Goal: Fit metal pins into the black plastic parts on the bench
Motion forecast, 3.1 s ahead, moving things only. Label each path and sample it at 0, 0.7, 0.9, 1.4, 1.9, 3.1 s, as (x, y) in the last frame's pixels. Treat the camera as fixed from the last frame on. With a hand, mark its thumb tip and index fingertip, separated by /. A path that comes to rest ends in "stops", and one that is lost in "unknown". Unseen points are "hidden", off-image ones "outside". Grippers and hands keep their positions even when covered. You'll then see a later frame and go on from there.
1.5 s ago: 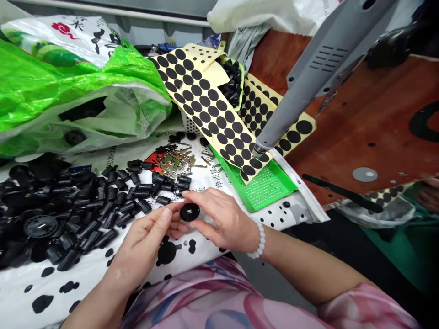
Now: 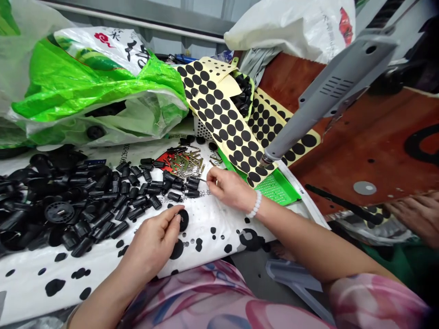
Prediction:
round black plastic wheel part: (182, 219) (185, 204) (189, 202) (189, 205) (185, 202) (186, 229)
thin metal pin: (200, 180) (197, 209) (200, 214) (205, 210) (212, 201) hidden
left hand: (182, 216)/(183, 207) (185, 211)/(185, 194) (193, 217)/(198, 204) (190, 215)/(191, 199) (185, 199)/(190, 196) (190, 216)/(189, 237)
right hand: (210, 182)/(209, 185) (209, 210)/(202, 213) (207, 212)/(201, 217) (215, 212)/(209, 212) (222, 207)/(218, 205) (192, 229)/(192, 233)

